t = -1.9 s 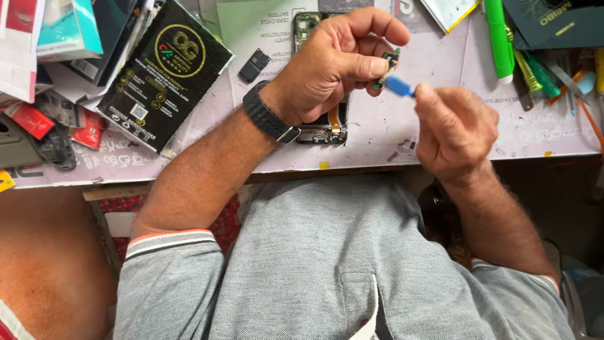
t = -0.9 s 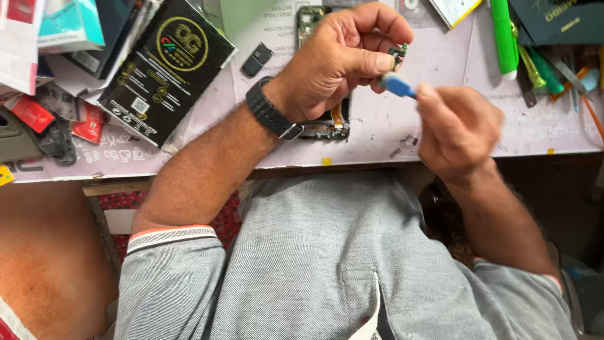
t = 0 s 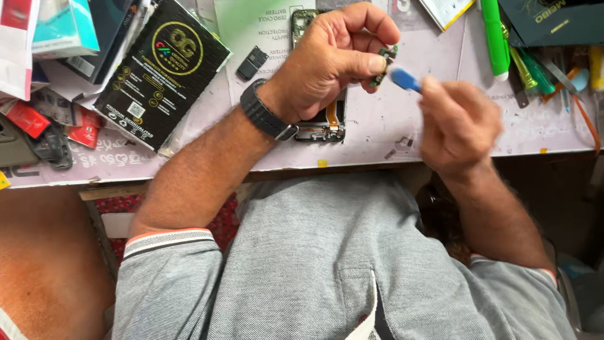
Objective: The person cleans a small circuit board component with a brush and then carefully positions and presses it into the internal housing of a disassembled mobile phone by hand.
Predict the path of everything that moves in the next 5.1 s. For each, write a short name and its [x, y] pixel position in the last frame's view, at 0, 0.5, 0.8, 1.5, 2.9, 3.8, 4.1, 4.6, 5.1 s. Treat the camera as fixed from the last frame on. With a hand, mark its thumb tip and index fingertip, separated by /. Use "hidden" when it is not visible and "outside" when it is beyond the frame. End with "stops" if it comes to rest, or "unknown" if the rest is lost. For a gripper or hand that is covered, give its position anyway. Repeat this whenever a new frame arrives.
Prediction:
small green circuit board: [386, 61] [376, 37] [375, 23] outside outside outside outside outside outside
blue toothbrush: [413, 85] [413, 57] [401, 41] [368, 3] outside [409, 4] outside [388, 11] outside
left hand: [385, 63]/[394, 41] [373, 33]/[381, 12] [369, 20]/outside outside outside outside outside outside outside
right hand: [425, 91]/[428, 80] [432, 33]/[414, 19] [428, 3]/[409, 2] [376, 21]/[382, 2] outside outside outside outside outside

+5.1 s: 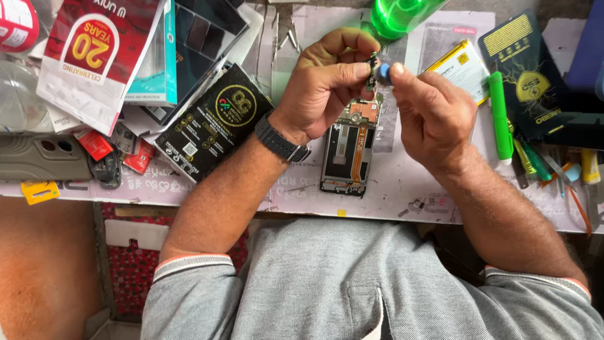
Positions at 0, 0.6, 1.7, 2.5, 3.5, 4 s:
small green circuit board: [373, 71] [375, 71] [376, 77] [377, 74] [377, 82] [382, 88]
blue toothbrush: [386, 73] [381, 82] [375, 95] [385, 83] [377, 99] [397, 70]
left hand: [363, 67]/[372, 48] [367, 67]/[375, 48] [367, 74]/[377, 55] [369, 75]/[375, 53] [369, 79]/[375, 56] [379, 82]/[379, 60]
right hand: [396, 86]/[395, 69] [399, 87]/[395, 71] [393, 94]/[389, 82] [396, 94]/[391, 80] [398, 93]/[391, 83] [405, 80]/[405, 66]

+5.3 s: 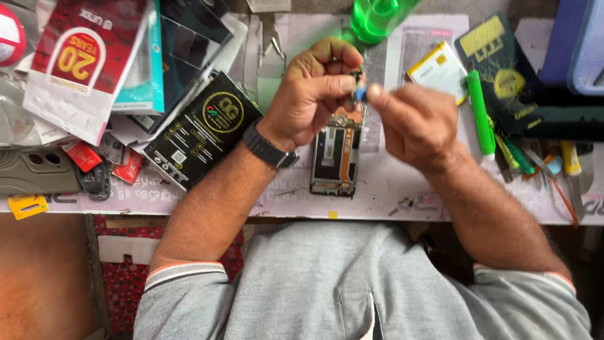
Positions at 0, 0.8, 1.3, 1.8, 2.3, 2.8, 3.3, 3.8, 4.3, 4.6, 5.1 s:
small green circuit board: [358, 82] [356, 90] [359, 98] [358, 98] [358, 81] [361, 84] stops
blue toothbrush: [363, 94] [369, 92] [364, 83] [359, 85] [369, 70] [367, 94] [369, 90] [367, 96] [367, 93] [370, 93] [372, 91]
right hand: [379, 99]/[371, 88] [381, 102]/[372, 89] [379, 92]/[369, 75] [382, 90]/[371, 70] [382, 81]/[372, 67] [386, 91]/[379, 78] [379, 100]/[373, 86] [378, 101]/[372, 91] [380, 98]/[372, 91] [381, 99]/[373, 91] [383, 96]/[375, 87]

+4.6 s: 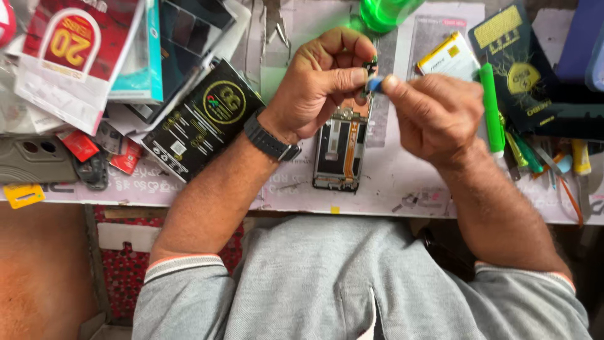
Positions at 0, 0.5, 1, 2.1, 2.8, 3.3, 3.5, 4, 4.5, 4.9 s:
blue toothbrush: [377, 85] [380, 83] [374, 90] [404, 73] [411, 79] [393, 74] [377, 88] [390, 74] [396, 81] [396, 76]
left hand: [363, 73]/[368, 55] [363, 74]/[367, 57] [361, 75]/[365, 58] [372, 75]/[374, 53] [358, 73]/[374, 45] [354, 75]/[372, 52] [356, 76]/[373, 48] [358, 83]/[375, 60] [359, 72]/[375, 53] [361, 81]/[377, 59]
right hand: [389, 91]/[381, 82] [391, 88]/[384, 78] [391, 92]/[382, 83] [381, 92]/[387, 86] [407, 88]/[405, 65] [403, 81]/[404, 65] [391, 94]/[389, 82] [410, 77]/[409, 63] [403, 86]/[405, 69] [407, 80]/[409, 65]

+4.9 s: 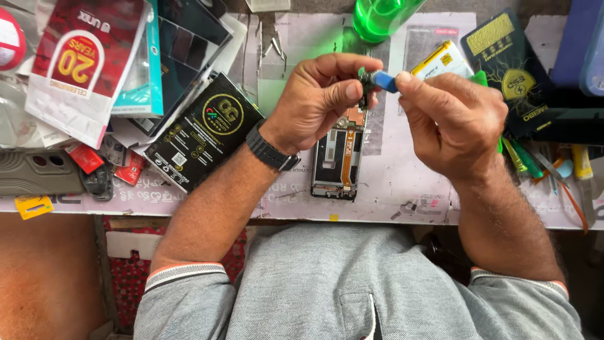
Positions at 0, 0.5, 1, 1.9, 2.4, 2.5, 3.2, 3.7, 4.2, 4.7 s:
small green circuit board: [366, 85] [373, 97] [370, 98] [361, 82] [366, 80] [362, 81] [361, 76] [360, 80] [365, 87] [371, 99]
blue toothbrush: [390, 83] [381, 81] [378, 85] [380, 79] [517, 113] [547, 106] [375, 88] [369, 100] [379, 89] [379, 86]
left hand: [356, 88]/[373, 66] [364, 96]/[381, 74] [363, 92]/[376, 74] [358, 89]/[373, 63] [362, 78]/[375, 52] [359, 80]/[374, 57] [352, 80]/[368, 57] [354, 82]/[370, 61] [359, 91]/[375, 68] [367, 97]/[382, 72]
right hand: [402, 86]/[402, 72] [396, 92]/[393, 73] [395, 85]/[393, 70] [397, 89]/[391, 73] [394, 93]/[390, 77] [390, 90]/[387, 75] [387, 97]/[384, 85] [390, 95]/[383, 85] [390, 98]/[387, 84] [395, 86]/[389, 72]

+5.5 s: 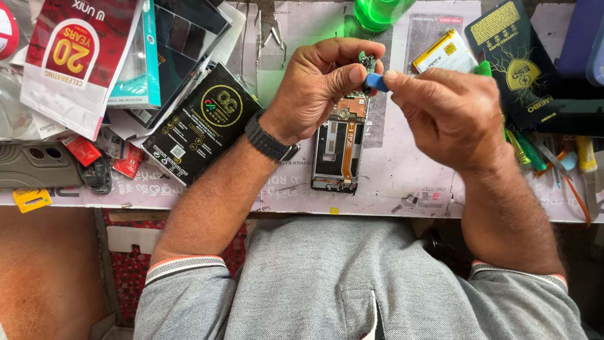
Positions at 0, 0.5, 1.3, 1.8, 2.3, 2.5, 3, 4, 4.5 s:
small green circuit board: [368, 70] [367, 66] [371, 70] [372, 84] [376, 85] [373, 82] [370, 68] [367, 86] [364, 87]
blue toothbrush: [379, 82] [380, 78] [376, 91] [385, 73] [386, 69] [385, 69] [391, 72] [377, 96] [382, 93]
left hand: [359, 71]/[378, 49] [360, 69]/[376, 48] [363, 69]/[378, 50] [369, 85]/[382, 62] [372, 88]/[387, 65] [371, 83]/[384, 58] [361, 73]/[377, 48] [361, 73]/[371, 66] [358, 73]/[366, 66]
right hand: [397, 85]/[392, 71] [398, 89]/[390, 73] [398, 91]/[389, 84] [401, 77]/[403, 60] [402, 78]/[404, 61] [408, 77]/[407, 59] [398, 86]/[395, 72] [393, 93]/[392, 84] [399, 92]/[397, 83]

